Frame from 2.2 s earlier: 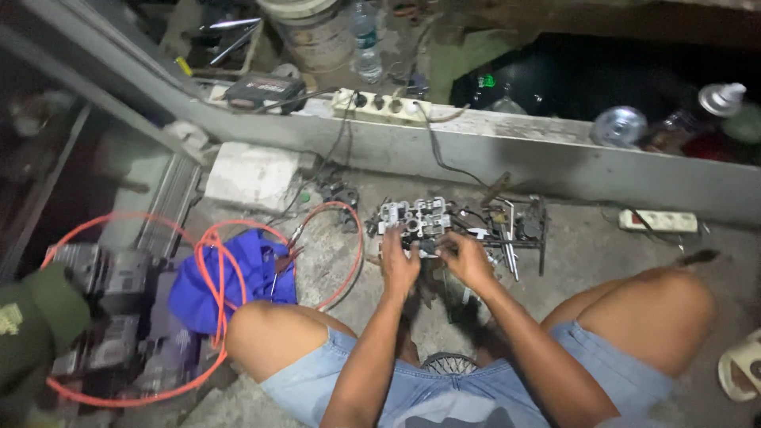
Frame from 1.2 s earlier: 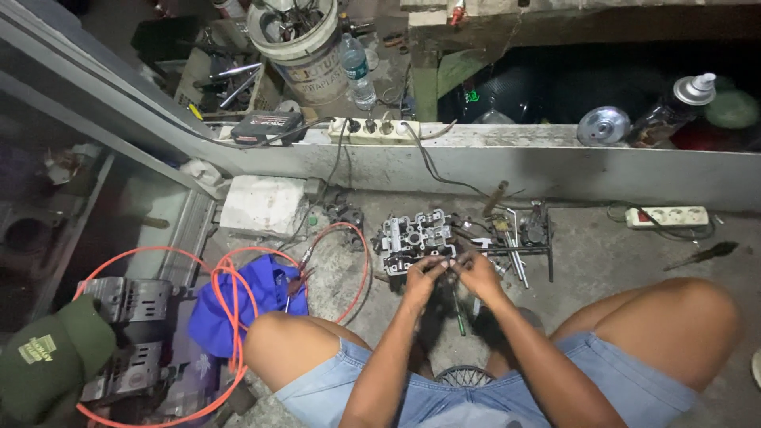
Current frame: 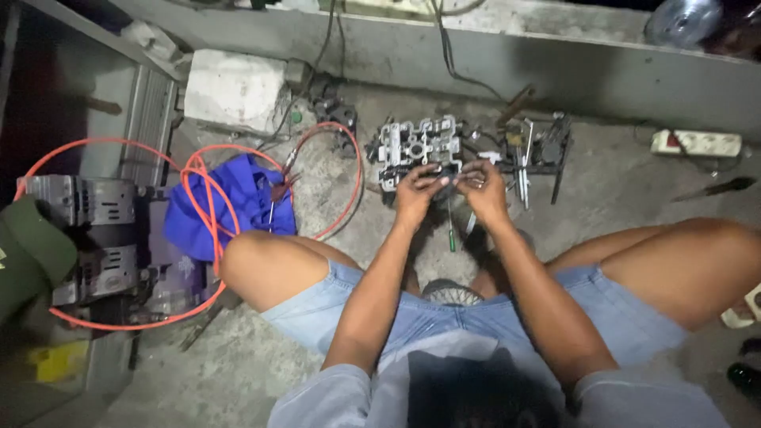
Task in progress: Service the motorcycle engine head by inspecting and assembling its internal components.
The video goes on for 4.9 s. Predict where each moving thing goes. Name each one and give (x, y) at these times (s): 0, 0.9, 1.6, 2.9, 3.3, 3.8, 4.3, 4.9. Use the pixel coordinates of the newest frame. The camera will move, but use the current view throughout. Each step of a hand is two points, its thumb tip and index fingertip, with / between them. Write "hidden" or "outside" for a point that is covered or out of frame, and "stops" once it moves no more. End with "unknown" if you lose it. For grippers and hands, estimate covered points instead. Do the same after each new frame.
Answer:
dark blue-gray rag: (448, 174) (453, 177) (453, 173) (461, 181) (433, 180) (462, 171) (449, 180) (437, 140)
left hand: (447, 180)/(435, 166) (448, 188)/(447, 178) (459, 183)/(450, 169) (450, 190)/(450, 183) (424, 173)/(425, 164) (454, 180)/(441, 163) (450, 177)/(445, 173) (394, 187)/(371, 183)
right hand: (456, 181)/(465, 169) (457, 184)/(462, 168) (467, 169)/(466, 166) (477, 158)/(475, 152) (456, 180)/(471, 156) (465, 174)/(473, 167) (457, 172)/(477, 160) (443, 162)/(443, 151)

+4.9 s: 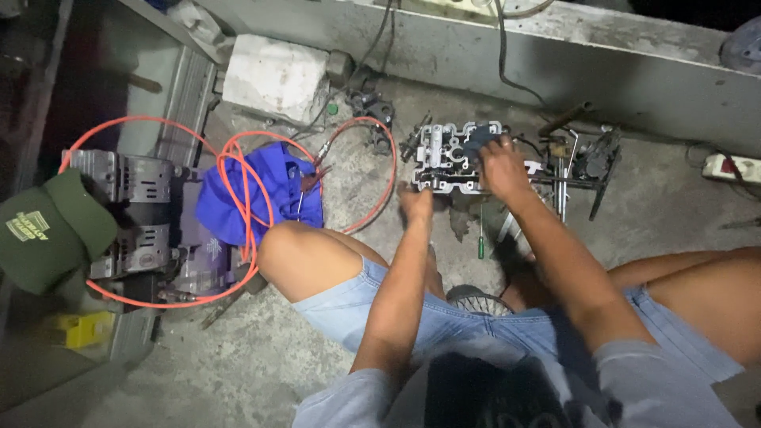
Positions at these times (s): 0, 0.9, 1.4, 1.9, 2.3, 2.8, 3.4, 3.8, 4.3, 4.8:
dark blue-gray rag: (480, 140) (433, 145) (436, 133) (438, 121) (477, 126) (494, 133) (503, 182) (516, 155) (515, 185) (566, 153)
silver motorcycle engine head: (457, 157) (457, 157) (457, 157) (457, 157) (465, 155) stops
left hand: (428, 185)/(404, 178) (409, 186)/(409, 181) (404, 180)/(402, 175) (426, 178)/(420, 177) (417, 180)/(406, 179) (434, 167)/(420, 160) (447, 179)/(441, 166) (459, 184)/(460, 165) (491, 211)/(506, 188) (494, 197)/(494, 192)
right hand: (485, 164)/(485, 153) (437, 156)/(437, 143) (432, 134)/(437, 132) (440, 126)/(444, 125) (479, 136)/(474, 129) (510, 151)/(506, 141) (517, 192)/(523, 190) (517, 168)/(525, 160) (515, 181)/(516, 173) (570, 199)/(579, 193)

